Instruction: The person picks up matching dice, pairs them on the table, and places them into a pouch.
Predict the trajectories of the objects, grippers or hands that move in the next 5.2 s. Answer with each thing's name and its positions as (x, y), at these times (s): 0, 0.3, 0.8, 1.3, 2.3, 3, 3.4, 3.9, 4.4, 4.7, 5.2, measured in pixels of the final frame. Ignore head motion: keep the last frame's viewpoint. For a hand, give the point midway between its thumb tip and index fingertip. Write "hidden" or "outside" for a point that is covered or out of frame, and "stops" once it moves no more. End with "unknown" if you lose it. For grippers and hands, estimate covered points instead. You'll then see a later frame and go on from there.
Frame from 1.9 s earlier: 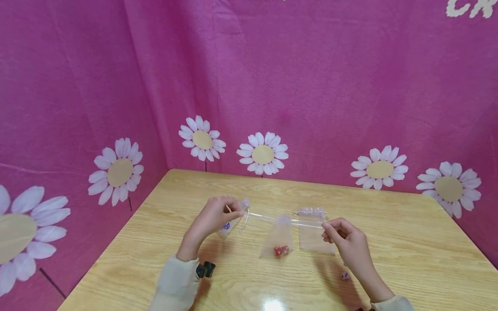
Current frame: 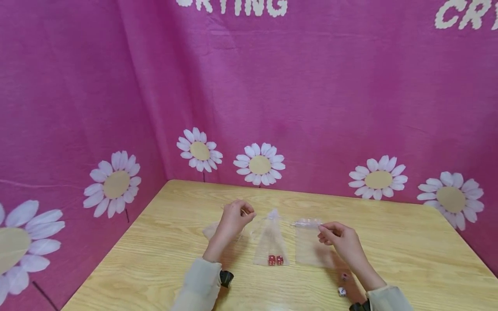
white die: (344, 276) (344, 276) (344, 276) (344, 276) (345, 276) (353, 269) (368, 268) (336, 268) (317, 285) (309, 306) outside
left hand: (258, 211) (284, 219) (312, 233) (313, 252) (308, 247) (308, 249) (308, 249) (309, 251) (310, 253) (308, 250) (308, 248)
right hand: (320, 224) (335, 231) (354, 239) (350, 247) (344, 270) (350, 263) (366, 262) (337, 265) (318, 281) (310, 303) (310, 306)

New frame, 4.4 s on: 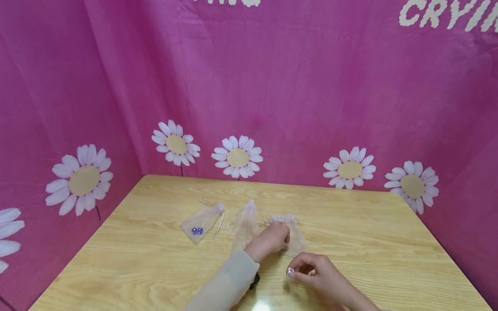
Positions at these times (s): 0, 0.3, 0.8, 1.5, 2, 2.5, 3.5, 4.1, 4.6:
white die: (290, 271) (282, 291) (283, 298) stops
white die: (314, 276) (314, 276) (314, 276) (314, 274) (314, 274) (316, 272) (318, 271) (299, 285) (295, 295)
right hand: (290, 268) (282, 288) (282, 291) (316, 266) (314, 270) (314, 268) (317, 265) (298, 281) (293, 291)

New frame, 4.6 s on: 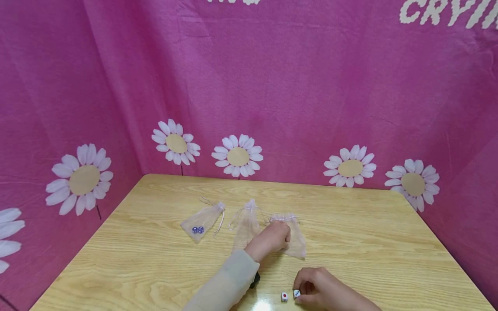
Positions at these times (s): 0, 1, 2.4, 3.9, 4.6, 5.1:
sheer drawstring pouch: (293, 237) (293, 237) (284, 243) (273, 242) (280, 256) (284, 256)
left hand: (284, 237) (288, 237) (278, 250) (258, 218) (269, 245) (273, 257)
right hand: (294, 290) (302, 275) (295, 244) (282, 234) (288, 251) (296, 260)

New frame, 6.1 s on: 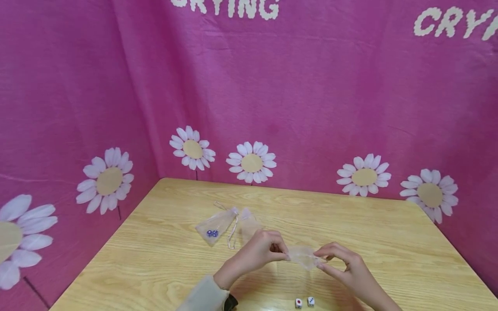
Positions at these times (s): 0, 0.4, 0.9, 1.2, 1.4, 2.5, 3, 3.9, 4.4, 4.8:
white die: (310, 301) (310, 301) (310, 301) (311, 301) (311, 300) (316, 273) (309, 263) hidden hidden hidden
right hand: (316, 255) (332, 256) (314, 289) (309, 297) (308, 296) (314, 268) (310, 256) (333, 268) (300, 295) (295, 298)

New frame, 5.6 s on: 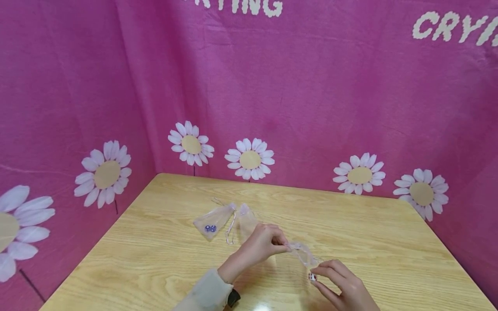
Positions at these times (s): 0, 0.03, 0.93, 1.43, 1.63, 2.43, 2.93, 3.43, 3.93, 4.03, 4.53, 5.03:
sheer drawstring pouch: (300, 258) (300, 258) (301, 257) (305, 258) (304, 258) (297, 253) (298, 252) (297, 249) stops
left hand: (291, 244) (291, 244) (292, 248) (294, 244) (294, 246) (286, 240) (279, 232) (267, 222) (266, 222) (266, 223) (270, 215) (269, 213)
right hand: (311, 271) (311, 270) (312, 252) (327, 254) (321, 257) (320, 250) (325, 247) (345, 242) (351, 242) (350, 241) (340, 226) (334, 220)

